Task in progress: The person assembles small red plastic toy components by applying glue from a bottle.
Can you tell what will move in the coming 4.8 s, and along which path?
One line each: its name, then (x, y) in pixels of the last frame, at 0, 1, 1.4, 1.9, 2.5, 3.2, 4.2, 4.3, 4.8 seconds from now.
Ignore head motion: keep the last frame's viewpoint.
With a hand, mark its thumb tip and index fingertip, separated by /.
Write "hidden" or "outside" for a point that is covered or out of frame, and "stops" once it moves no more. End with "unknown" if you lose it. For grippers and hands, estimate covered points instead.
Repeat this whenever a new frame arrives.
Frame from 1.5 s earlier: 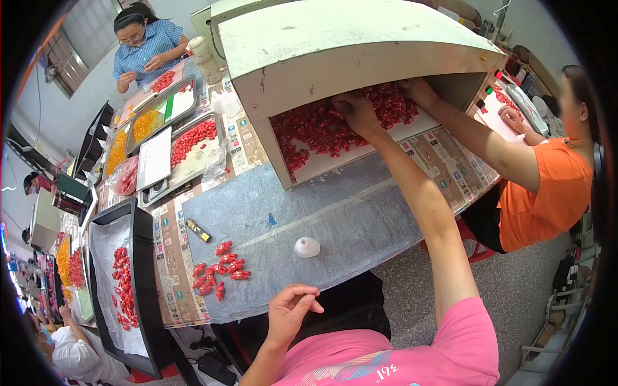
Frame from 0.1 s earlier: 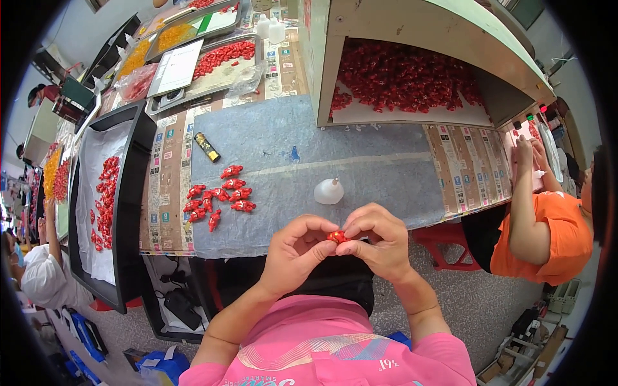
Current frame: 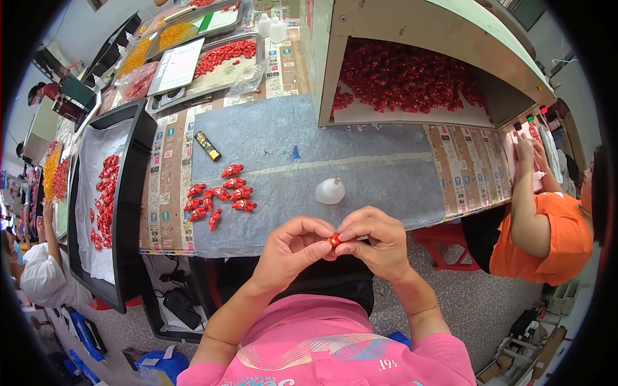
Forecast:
white glue bottle: (330, 191) (375, 221) (374, 233) (368, 234) stops
red plastic toy body: (335, 240) (308, 226) (307, 225) (306, 227) stops
left hand: (327, 247)/(330, 233) (312, 238)/(307, 219) (312, 236)/(307, 220) (313, 237)/(306, 221) (314, 239)/(306, 222) stops
right hand: (337, 250)/(343, 237) (365, 234)/(377, 201) (353, 251)/(375, 224) (349, 250)/(368, 225) (349, 249)/(368, 225) (350, 255)/(369, 225) (348, 257)/(368, 230) (349, 258)/(369, 230) (349, 253)/(369, 229)

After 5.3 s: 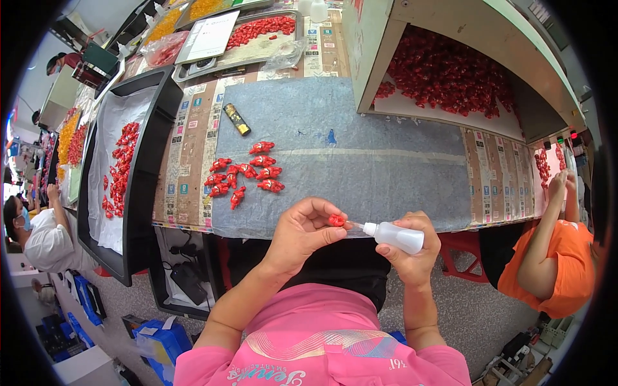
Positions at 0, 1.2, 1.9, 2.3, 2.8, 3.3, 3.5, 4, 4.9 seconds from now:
white glue bottle: (397, 236) (368, 180) stops
red plastic toy body: (337, 220) (328, 227) (323, 233) (314, 226) (324, 236) (326, 239) (328, 240) (334, 244) (332, 248)
small red plastic toy part: hidden hidden hidden (411, 173) (345, 238) (336, 238) (336, 239) (340, 243) (338, 248)
left hand: (343, 233)/(335, 215) (326, 239)/(328, 218) (317, 243)/(319, 225) (317, 238)/(314, 220) (323, 245)/(317, 230) (326, 249)/(319, 234) (329, 248)/(322, 235) (327, 246)/(325, 242) (328, 250)/(325, 247)
right hand: (375, 248)/(398, 226) (379, 192)/(380, 165) (396, 94)/(394, 85) (412, 174)/(410, 166) (351, 241)/(352, 232) (339, 246)/(343, 239) (337, 248)/(343, 240) (344, 247)/(342, 240) (342, 250)/(342, 245)

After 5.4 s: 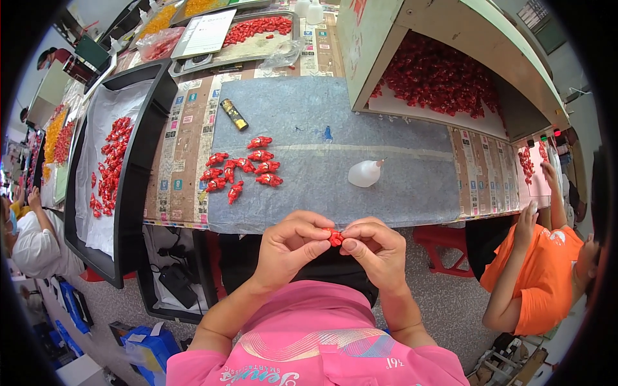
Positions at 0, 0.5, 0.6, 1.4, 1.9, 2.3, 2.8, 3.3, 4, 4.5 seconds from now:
red plastic toy body: (335, 238) (335, 242) (335, 243) (334, 244) (335, 244) (335, 245) (335, 242) (337, 239) (311, 220) (254, 187)
small red plastic toy part: (341, 238) (342, 242) (342, 243) (341, 245) (341, 245) (342, 245) (342, 242) (344, 239) (322, 219) hidden
left hand: (325, 246)/(327, 236) (327, 251)/(325, 238) (326, 253)/(325, 240) (326, 254)/(324, 241) (326, 254)/(325, 242) (326, 253)/(325, 242) (327, 250)/(326, 238) (328, 247)/(327, 235) (306, 229)/(304, 215) (252, 195)/(250, 184)
right hand: (346, 243)/(345, 234) (346, 245)/(347, 238) (345, 246)/(347, 240) (344, 248)/(345, 241) (344, 248)/(345, 242) (344, 248)/(345, 241) (346, 245)/(344, 237) (350, 239)/(348, 235) (365, 228)/(361, 223) (412, 147)/(410, 140)

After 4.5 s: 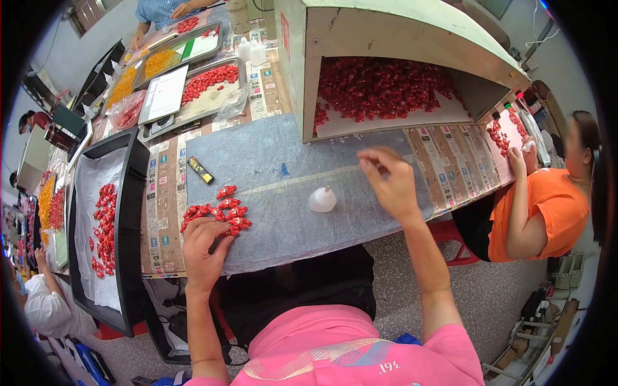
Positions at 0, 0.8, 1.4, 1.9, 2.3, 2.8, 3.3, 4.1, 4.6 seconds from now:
white glue bottle: (323, 200) (323, 200) (323, 200) (323, 200) (341, 210) (352, 234) stops
red plastic toy body: hidden hidden (344, 230) (291, 246) (286, 243) (288, 244) stops
left hand: (230, 239)/(225, 230) (258, 259)/(254, 256) (318, 257)/(315, 237) (294, 254)/(296, 241) (287, 252)/(288, 235) (287, 252)/(289, 236) (289, 254)/(291, 236) stops
right hand: (366, 162)/(363, 155) (355, 92)/(348, 82) (356, 230)/(352, 218) (337, 210)/(348, 186) (333, 223)/(338, 191) (346, 248)/(357, 220) (341, 247)/(352, 222) stops

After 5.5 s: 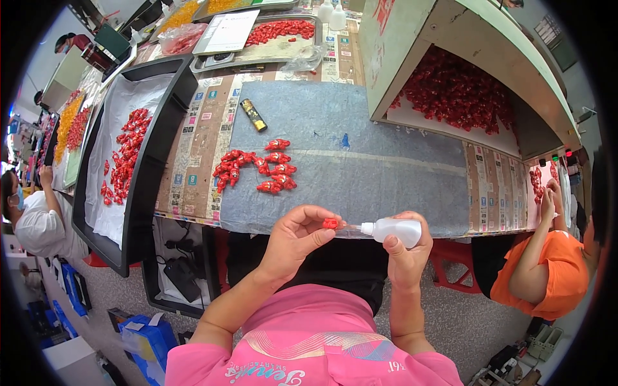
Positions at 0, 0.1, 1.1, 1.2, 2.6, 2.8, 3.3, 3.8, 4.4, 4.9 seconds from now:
white glue bottle: (395, 231) (394, 231) (392, 230) (392, 230) (369, 178) stops
red plastic toy body: (332, 223) (332, 223) (332, 223) (332, 223) (322, 230) (326, 232) (326, 230) (340, 241) (344, 246) (344, 250)
small red plastic toy part: hidden hidden hidden hidden hidden hidden (419, 164) (355, 240) (351, 246) (350, 252)
left hand: (332, 233)/(331, 219) (332, 233)/(331, 219) (332, 234)/(332, 219) (332, 234)/(332, 219) (321, 239)/(322, 224) (324, 242)/(325, 227) (321, 238)/(327, 221) (338, 250)/(336, 235) (339, 252)/(338, 244) (337, 254)/(338, 250)
right hand: (387, 238)/(398, 218) (387, 238)/(398, 218) (385, 236)/(395, 216) (385, 236)/(395, 216) (433, 140)/(432, 126) (431, 123)/(428, 114) (417, 164)/(421, 159) (358, 248)/(360, 240) (352, 254)/(359, 250) (353, 260)/(358, 255)

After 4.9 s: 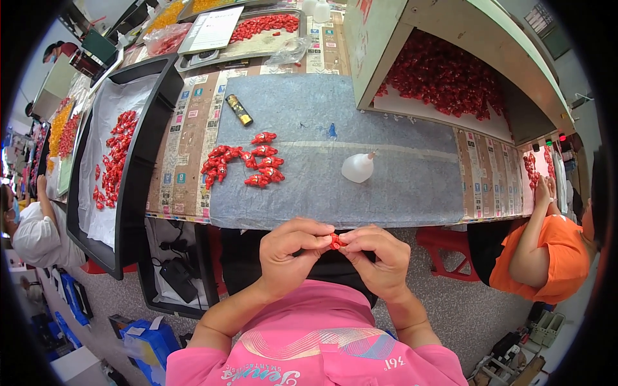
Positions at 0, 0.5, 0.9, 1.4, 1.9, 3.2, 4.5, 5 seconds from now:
red plastic toy body: (335, 241) (335, 244) (337, 244) (335, 243) (338, 239) (337, 247) (338, 247) (290, 204)
small red plastic toy part: (342, 243) (343, 246) (344, 246) (343, 245) (345, 241) (343, 248) (344, 248) (300, 206)
left hand: (329, 246)/(329, 242) (330, 248)/(331, 244) (331, 248)/(331, 244) (329, 247)/(330, 243) (329, 247)/(330, 239) (331, 256)/(329, 243) (330, 254)/(330, 240) (294, 213)/(289, 203)
right hand: (345, 251)/(350, 245) (344, 252)/(351, 249) (346, 253)/(351, 249) (344, 251)/(351, 248) (346, 248)/(353, 242) (345, 252)/(349, 243) (345, 251)/(351, 245) (414, 174)/(420, 157)

